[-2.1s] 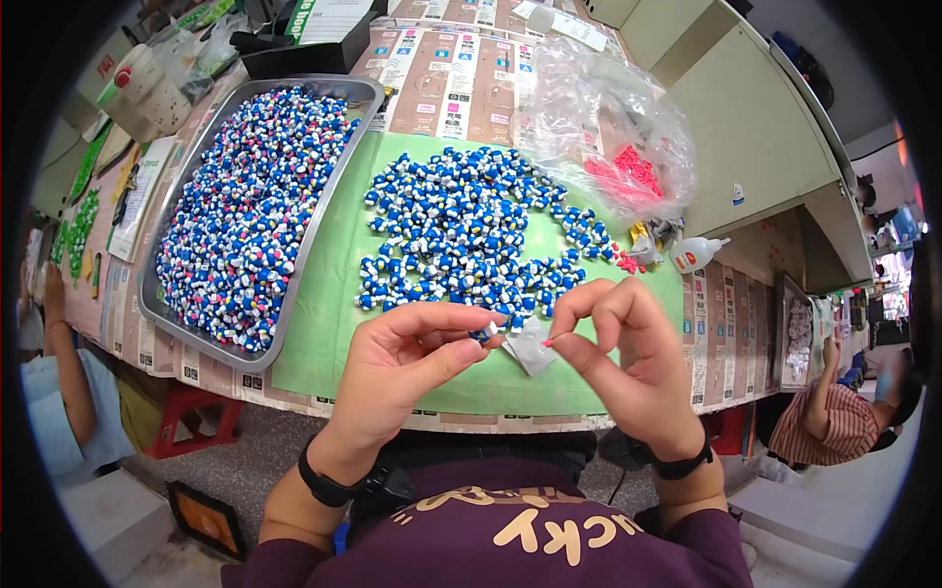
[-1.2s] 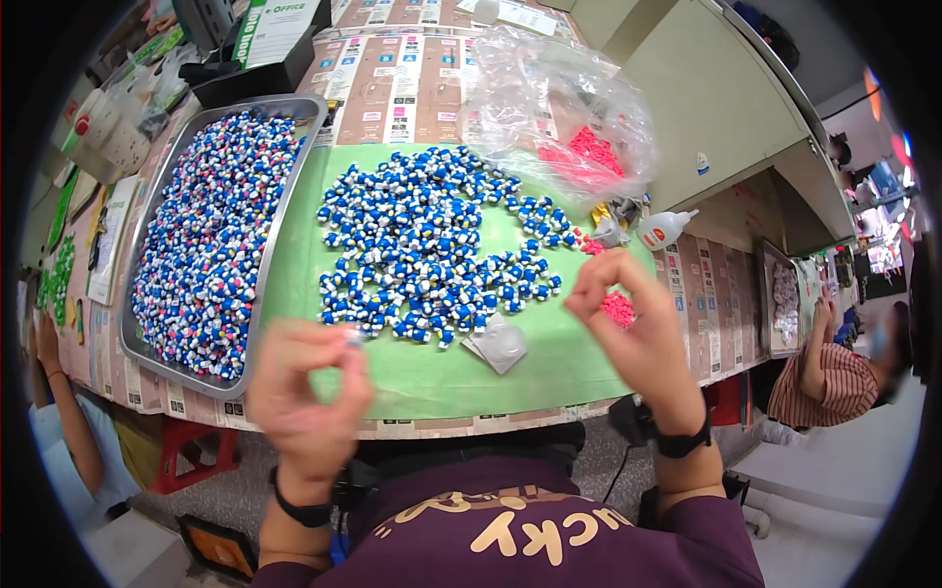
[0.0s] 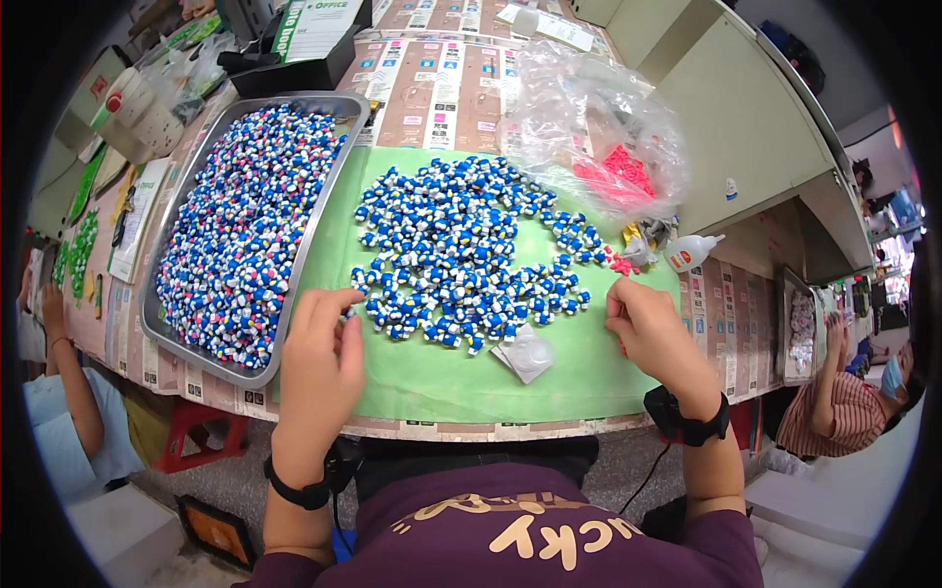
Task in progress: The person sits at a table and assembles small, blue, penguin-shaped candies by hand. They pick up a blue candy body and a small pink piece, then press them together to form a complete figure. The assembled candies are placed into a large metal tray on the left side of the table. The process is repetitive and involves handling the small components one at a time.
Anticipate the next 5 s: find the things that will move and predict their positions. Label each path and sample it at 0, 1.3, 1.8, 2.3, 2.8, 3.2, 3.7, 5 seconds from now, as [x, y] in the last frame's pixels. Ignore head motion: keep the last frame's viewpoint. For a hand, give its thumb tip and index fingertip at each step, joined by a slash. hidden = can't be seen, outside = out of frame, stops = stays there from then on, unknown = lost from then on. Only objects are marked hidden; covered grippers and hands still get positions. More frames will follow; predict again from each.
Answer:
blue penguin candy: [349, 310] [471, 365] [489, 359] [502, 366] [260, 308] hidden hidden hidden
small pink piece: hidden hidden [536, 359] [510, 366] hidden hidden hidden hidden
blue penguin candy: hidden hidden hidden [396, 330] [396, 330] [396, 330] [396, 338] [467, 344]
left hand: [353, 323]/[361, 301] [469, 376]/[483, 349] [480, 376]/[491, 343] [506, 384]/[503, 350] [260, 314]/[251, 300] [282, 296]/[271, 273] [392, 344]/[394, 330] [464, 360]/[470, 325]
right hand: [615, 325]/[620, 315] [571, 337]/[563, 338] [550, 361]/[571, 359] [526, 378]/[545, 386] [650, 313]/[656, 306] [634, 329]/[635, 329] [621, 328]/[619, 325] [569, 341]/[559, 339]

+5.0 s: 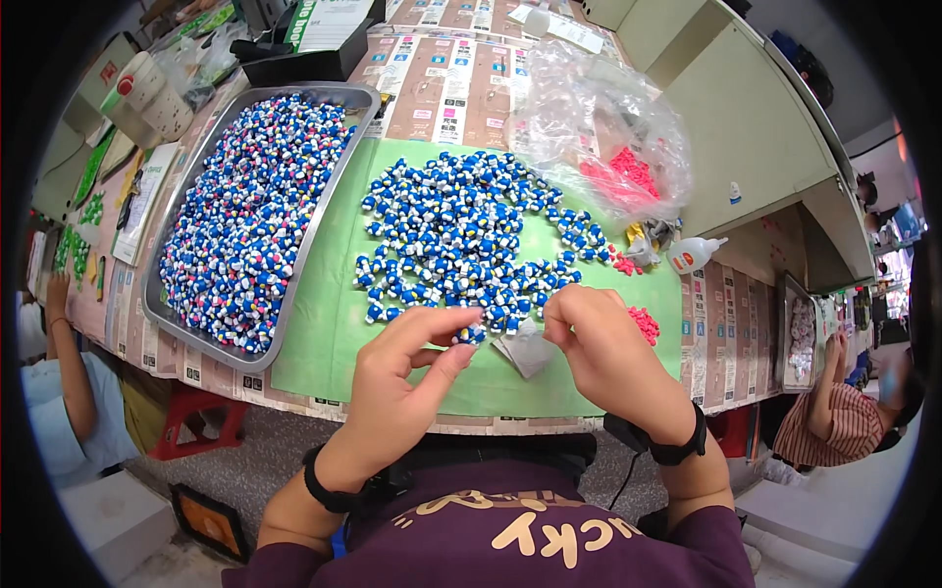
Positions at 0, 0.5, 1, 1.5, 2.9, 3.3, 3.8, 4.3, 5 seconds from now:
blue penguin candy: [471, 335] [494, 341] [506, 360] [188, 281] hidden hidden hidden hidden hidden
blue penguin candy: [374, 312] [374, 312] [374, 312] [374, 312] hidden hidden [467, 337] [502, 347] [522, 398]
small pink piece: hidden hidden hidden hidden [521, 400] [554, 356] [534, 353] [510, 350] [527, 405]
left hand: [467, 351]/[474, 316] [490, 362]/[484, 329] [502, 379]/[499, 365] [189, 298]/[182, 284] [510, 392]/[522, 390] [496, 373]/[511, 344] [455, 360]/[465, 319] [498, 369]/[498, 332] [517, 421]/[513, 395]
right hand: [572, 337]/[563, 334] [539, 359]/[565, 355] [517, 367]/[552, 370] [657, 309]/[659, 302] [530, 406]/[564, 415] [575, 360]/[589, 357] [562, 336]/[574, 334] [520, 353]/[563, 366] [526, 407]/[578, 398]

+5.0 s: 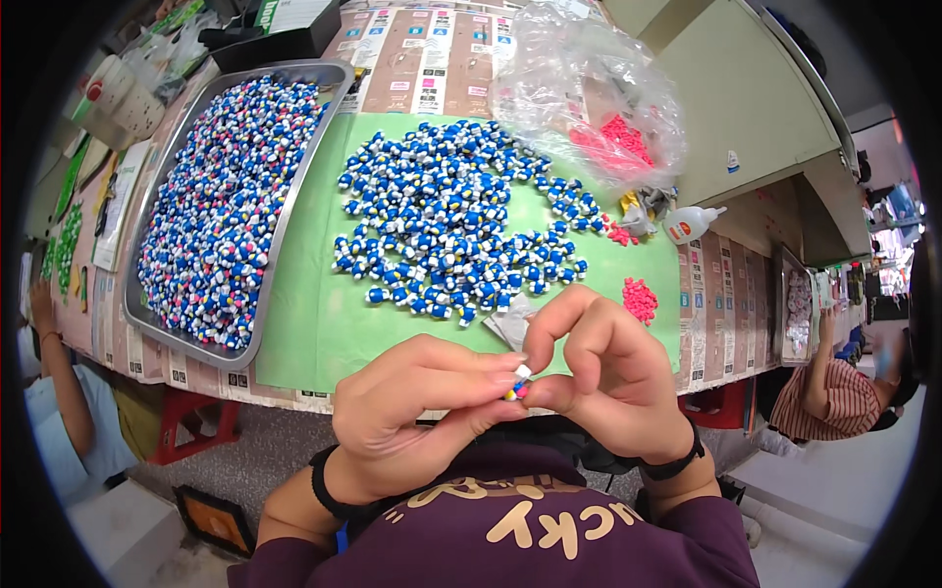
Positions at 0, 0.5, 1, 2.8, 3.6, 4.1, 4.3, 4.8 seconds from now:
blue penguin candy: [518, 384] [277, 306] hidden hidden hidden hidden hidden hidden
blue penguin candy: [378, 294] [378, 294] [378, 294] hidden [481, 313] [498, 332] [485, 360] hidden
small pink piece: hidden hidden hidden [526, 361] [528, 327] [503, 337] [487, 371] hidden
left hand: [514, 408]/[509, 381] [283, 324]/[266, 309] [325, 298]/[329, 276] [505, 372]/[522, 359] [473, 344]/[469, 303] [495, 357]/[491, 329] [462, 367]/[467, 352] [192, 269]/[181, 250]
right hand: [523, 393]/[580, 382] [659, 279]/[669, 275] [635, 275]/[639, 270] [539, 362]/[572, 365] [541, 320]/[584, 326] [508, 344]/[548, 342] [522, 360]/[566, 329] [632, 313]/[638, 310]

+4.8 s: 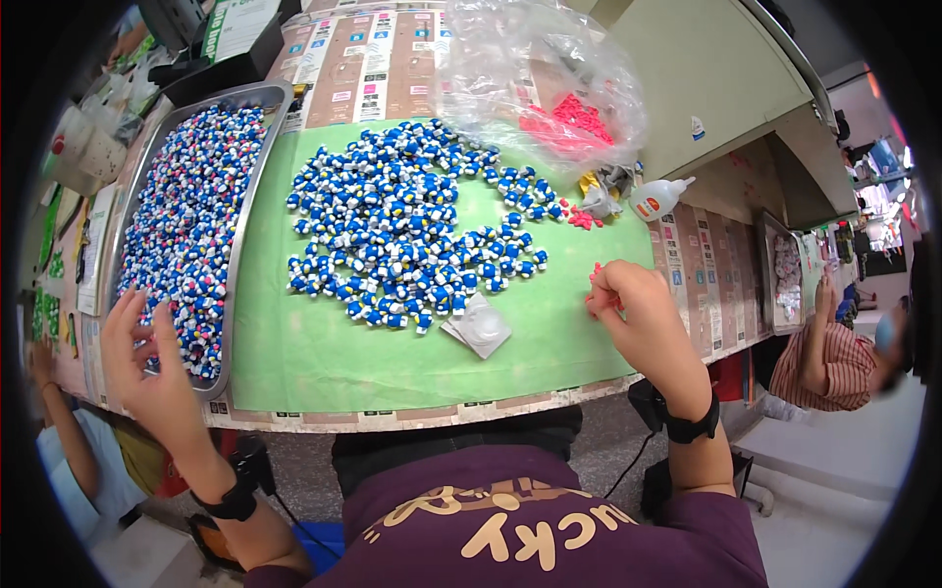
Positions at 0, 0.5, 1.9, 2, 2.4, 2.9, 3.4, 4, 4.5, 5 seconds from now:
blue penguin candy: hidden hidden [443, 369] [438, 367] [420, 361] [399, 354] [439, 351] [346, 359] hidden hidden
small pink piece: hidden hidden [482, 364] [484, 366] [475, 364] [463, 361] [449, 358] hidden hidden hidden
bunch of blue penguin candies: [506, 253] [506, 253] [506, 253] [506, 253] [506, 253] [506, 253] [506, 253] [506, 253] [506, 253] [461, 241]
left hand: [161, 307]/[149, 290] [428, 336]/[431, 313] [473, 377]/[471, 357] [468, 378]/[475, 360] [455, 371]/[471, 341] [390, 364]/[407, 334] [436, 376]/[430, 327] [348, 367]/[337, 351] [171, 298]/[159, 276] [384, 338]/[379, 297]
right hand: [603, 300]/[608, 297] [600, 302]/[606, 301] [494, 367]/[536, 373] [497, 374]/[540, 364] [523, 339]/[568, 336] [514, 312]/[525, 306] [471, 366]/[497, 371] [502, 357]/[544, 325] [547, 288]/[543, 235] [480, 251]/[460, 216]

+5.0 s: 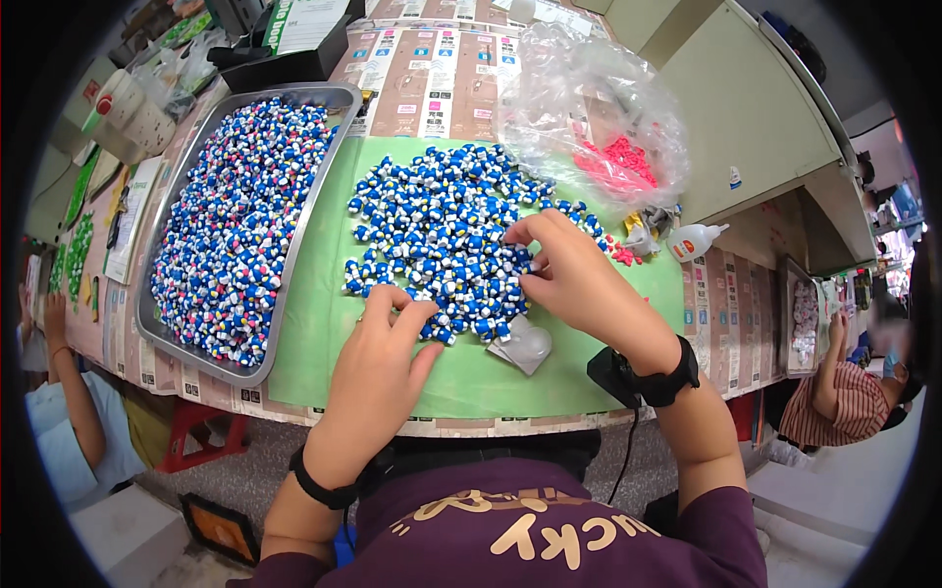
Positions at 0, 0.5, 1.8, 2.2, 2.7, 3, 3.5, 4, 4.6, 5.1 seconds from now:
blue penguin candy: hidden [417, 329] hidden hidden [471, 357] [458, 353] [493, 350] [500, 363] hidden hidden
small pink piece: hidden hidden [551, 376] [550, 379] [548, 329] [537, 340] [512, 364] hidden hidden hidden
left hand: [430, 348]/[431, 309] [407, 342]/[415, 323] [523, 390]/[541, 369] [529, 389]/[538, 375] [486, 375]/[502, 346] [453, 362]/[462, 323] [484, 375]/[483, 338] [495, 381]/[497, 356] [193, 291]/[176, 268] [410, 341]/[404, 322]
right hand: [528, 275]/[514, 241] [653, 290]/[657, 280] [569, 390]/[575, 395] [560, 376]/[591, 375] [573, 331]/[578, 326] [561, 330]/[560, 326] [531, 364]/[563, 361] [515, 369]/[552, 364] [644, 342]/[646, 338] [620, 334]/[622, 332]

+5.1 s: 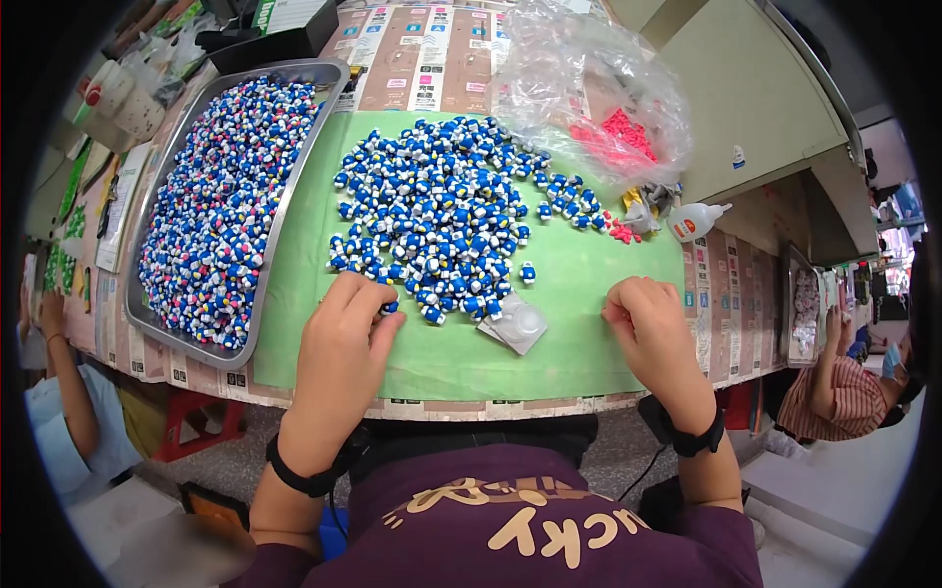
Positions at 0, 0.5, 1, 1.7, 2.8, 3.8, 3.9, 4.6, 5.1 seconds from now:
blue penguin candy: [389, 306] hidden hidden [440, 329] [335, 321] hidden hidden hidden hidden
left hand: [397, 320]/[390, 301] [501, 375]/[515, 363] [515, 383]/[527, 371] [439, 348]/[455, 317] [342, 337]/[323, 327] [426, 328]/[427, 320] [424, 328]/[424, 319] [502, 382]/[515, 371] [501, 384]/[517, 373]
right hand: [617, 315]/[620, 312] [557, 386]/[577, 392] [547, 379]/[585, 374] [549, 310]/[550, 303] [590, 319]/[624, 297] [619, 325]/[620, 323] [616, 323]/[618, 321] [544, 376]/[563, 385] [541, 371]/[575, 352]

